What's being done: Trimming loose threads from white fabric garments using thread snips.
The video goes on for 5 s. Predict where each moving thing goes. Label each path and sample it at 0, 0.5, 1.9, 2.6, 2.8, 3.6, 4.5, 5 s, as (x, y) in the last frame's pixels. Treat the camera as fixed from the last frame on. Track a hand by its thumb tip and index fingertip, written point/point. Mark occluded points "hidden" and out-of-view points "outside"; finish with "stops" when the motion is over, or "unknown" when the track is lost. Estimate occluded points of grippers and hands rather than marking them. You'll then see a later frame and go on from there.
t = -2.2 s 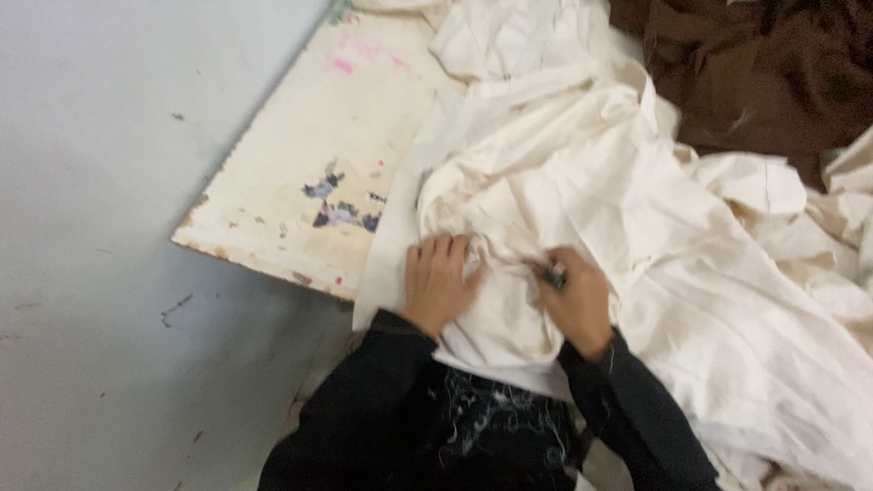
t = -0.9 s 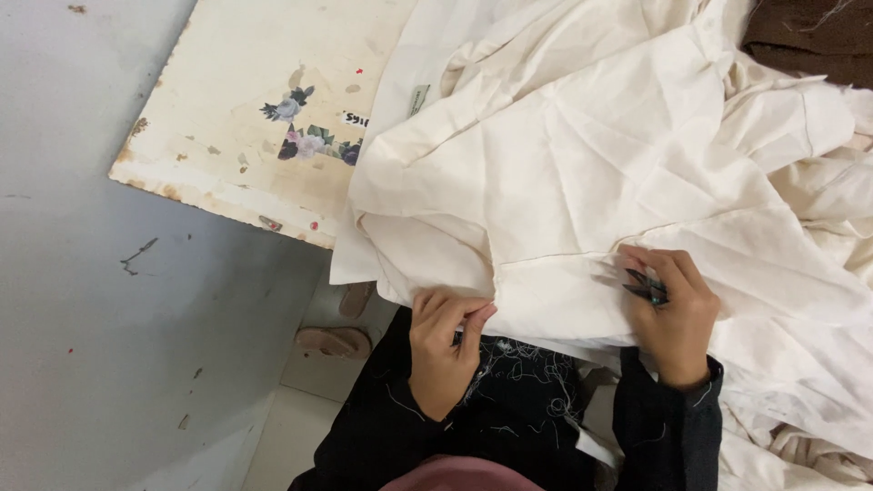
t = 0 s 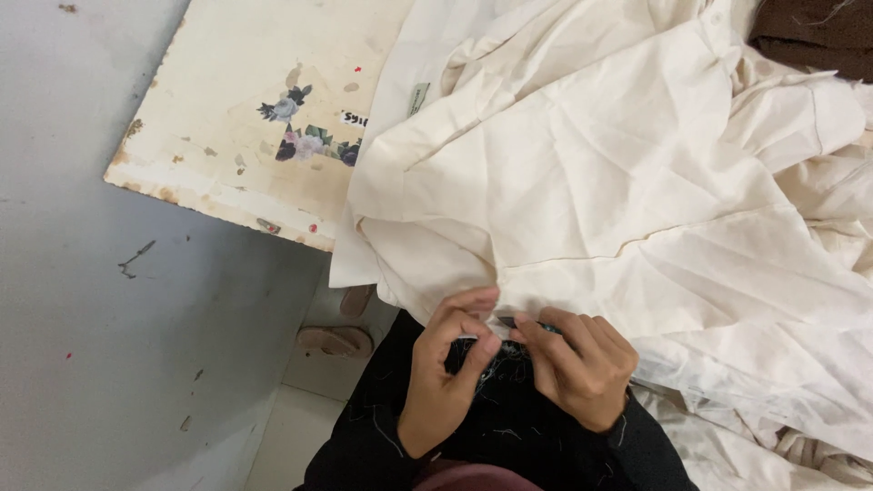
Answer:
white shirt: (593, 191) (589, 197) (596, 193) (606, 191) (595, 191) (554, 230) (618, 235) hidden
black thread snips: (525, 325) (605, 282) (623, 309) (605, 321) (718, 292) outside outside (849, 287)
left hand: (501, 344)/(498, 353) (496, 264)/(482, 259) (489, 298)/(494, 309) (496, 312)/(485, 297) (502, 264)/(472, 229) (408, 322)/(415, 300) (402, 124)/(434, 107) unknown
right hand: (520, 323)/(524, 326) (577, 272)/(603, 255) (582, 303)/(617, 279) (576, 306)/(603, 292) (674, 282)/(731, 249) (770, 361)/(804, 353) outside unknown

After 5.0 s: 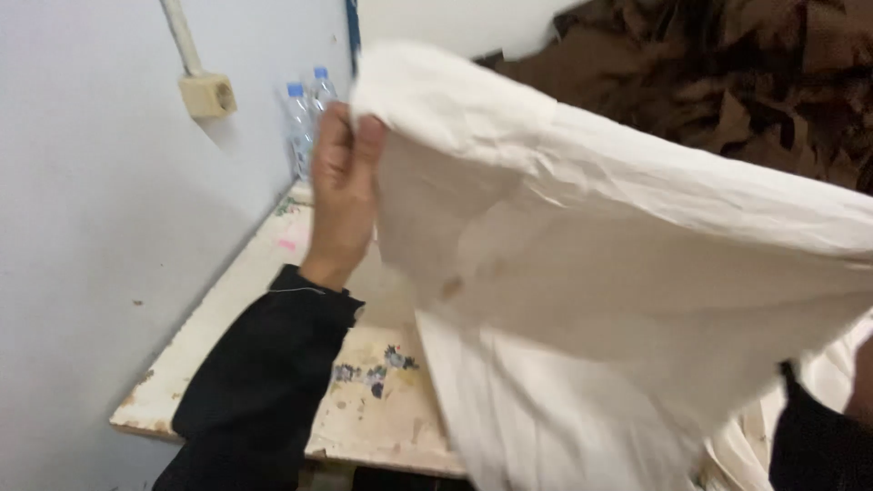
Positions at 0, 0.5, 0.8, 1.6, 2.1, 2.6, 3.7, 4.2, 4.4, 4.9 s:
white shirt: (587, 266) (502, 379) (514, 355) (487, 359) (484, 362) (482, 363) (488, 382) (489, 386) (483, 379) (486, 379)
black thread snips: (647, 392) (554, 395) (503, 396) (533, 425) (544, 425) (540, 443) (573, 438) (590, 470) (560, 471) (510, 451)
left hand: (364, 130)/(365, 120) (402, 350)/(391, 334) (472, 366)/(453, 333) (401, 295)/(399, 285) (473, 420)/(473, 408) (454, 417)/(459, 421) (483, 440)/(480, 456) (502, 438)/(483, 430) (475, 426)/(481, 444) (471, 440)/(477, 454)

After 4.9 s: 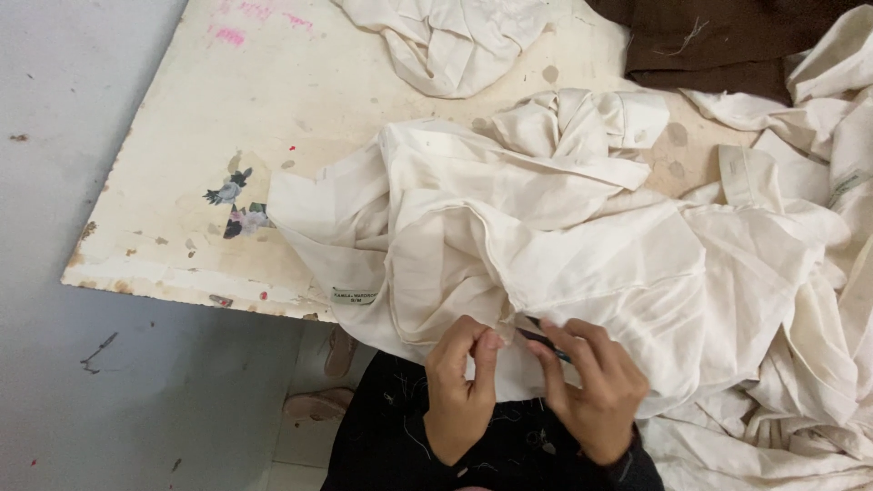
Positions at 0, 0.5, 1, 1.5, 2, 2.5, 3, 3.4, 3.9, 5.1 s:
white shirt: (525, 259) (526, 260) (526, 258) (527, 263) (525, 261) (526, 262) (526, 263) (522, 256) (516, 261) (548, 269)
black thread snips: (544, 338) (532, 330) (568, 348) (569, 348) (630, 393) (559, 344) (580, 335) (524, 308) (675, 285) (739, 311)
left hand: (496, 333)/(502, 345) (495, 324)/(501, 328) (526, 373)/(510, 384) (521, 325)/(532, 320) (526, 327)/(527, 333) (528, 334)/(534, 330) (537, 369)/(554, 358) (411, 312)/(380, 287) (418, 337)/(425, 344) (437, 286)/(409, 279)
right hand: (533, 336)/(543, 324) (529, 334)/(540, 324) (545, 342)/(565, 332) (537, 322)/(540, 303) (597, 393)/(594, 383) (540, 340)/(550, 324) (530, 337)/(569, 296) (497, 315)/(512, 268) (648, 277)/(663, 277) (724, 279)/(735, 263)

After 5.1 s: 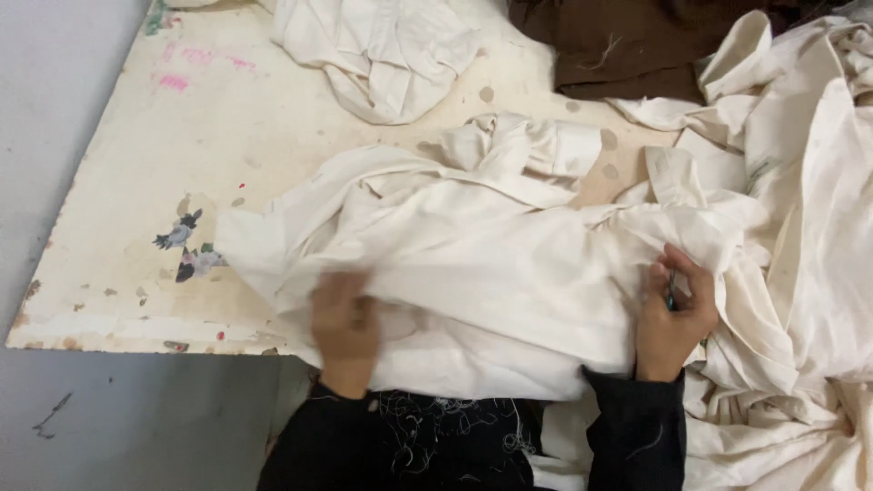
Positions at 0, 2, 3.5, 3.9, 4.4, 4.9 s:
white shirt: (498, 273) (509, 187) (487, 277) (485, 285) (478, 266) (467, 286)
black thread snips: (674, 291) outside (561, 222) (560, 228) (562, 209) (547, 238)
left hand: (395, 302)/(366, 298) (164, 285)/(185, 246) (498, 305)/(499, 305) (471, 284)/(465, 229) (473, 239)/(484, 200) (460, 258)/(443, 239)
right hand: (657, 263)/(665, 247) (863, 282)/(849, 270) (570, 233)/(557, 204) (571, 232)/(557, 205) (565, 226)/(556, 204) (524, 227)/(513, 205)

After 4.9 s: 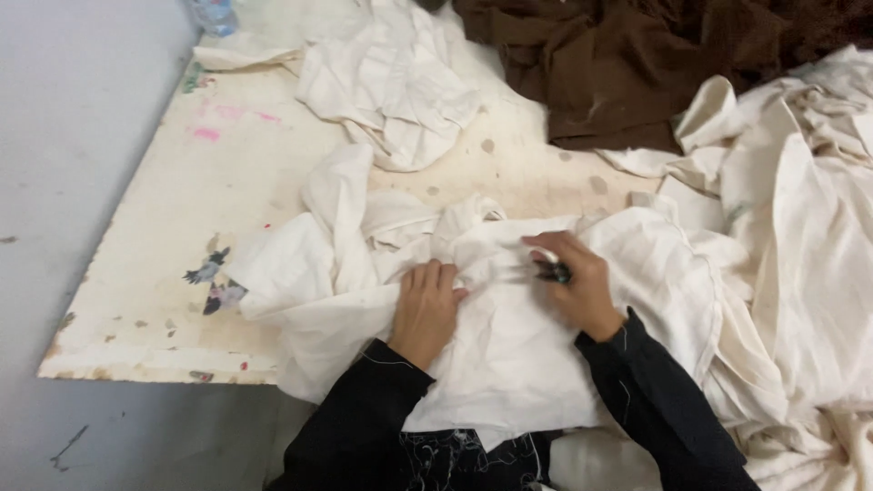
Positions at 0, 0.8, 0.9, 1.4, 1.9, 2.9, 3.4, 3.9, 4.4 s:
white shirt: (477, 314) (486, 313) (487, 315) (481, 318) (476, 320) (499, 315) (498, 319) (486, 324) (503, 314)
black thread snips: (550, 270) (618, 248) (630, 251) (658, 258) (596, 279) (590, 286) (592, 284) (667, 296) (783, 294)
left hand: (470, 288)/(454, 271) (392, 281)/(389, 305) (397, 291)/(391, 309) (344, 291)/(344, 289) (313, 268)/(313, 265) (452, 270)/(448, 274) (464, 286)/(447, 260) (343, 246)/(345, 244) (297, 194)/(287, 207)
right hand: (528, 261)/(519, 240) (591, 236)/(585, 239) (603, 237)/(595, 241) (641, 246)/(631, 244) (587, 276)/(582, 266) (582, 286)/(578, 273) (582, 289)/(578, 274) (629, 302)/(631, 289) (732, 281)/(736, 277)

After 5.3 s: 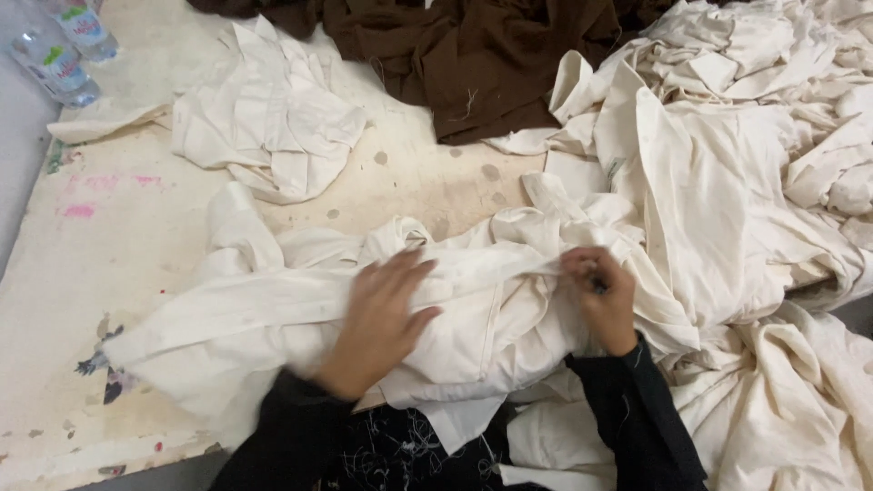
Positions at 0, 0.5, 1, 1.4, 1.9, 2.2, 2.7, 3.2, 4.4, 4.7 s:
white shirt: (430, 314) (414, 306) (389, 302) (390, 302) (385, 303) (386, 299) (392, 304) (387, 308) (385, 317) (382, 315)
black thread snips: (596, 280) (579, 264) (488, 301) (490, 310) (519, 307) (522, 306) (487, 309) (502, 317) (546, 279) (487, 294)
left hand: (429, 304)/(428, 263) (454, 275)/(466, 282) (456, 278)/(462, 286) (461, 278)/(458, 298) (450, 269)/(458, 284) (452, 271)/(458, 287) (459, 280)/(459, 296) (452, 273)/(451, 294) (448, 277)/(459, 287) (451, 281)/(460, 292)
right hand: (573, 268)/(567, 259) (557, 250)/(558, 243) (462, 286)/(462, 281) (464, 289)/(469, 291) (494, 282)/(500, 290) (491, 288)/(494, 288) (465, 289)/(470, 291) (466, 302)/(470, 304) (521, 262)/(529, 242) (475, 293)/(480, 278)

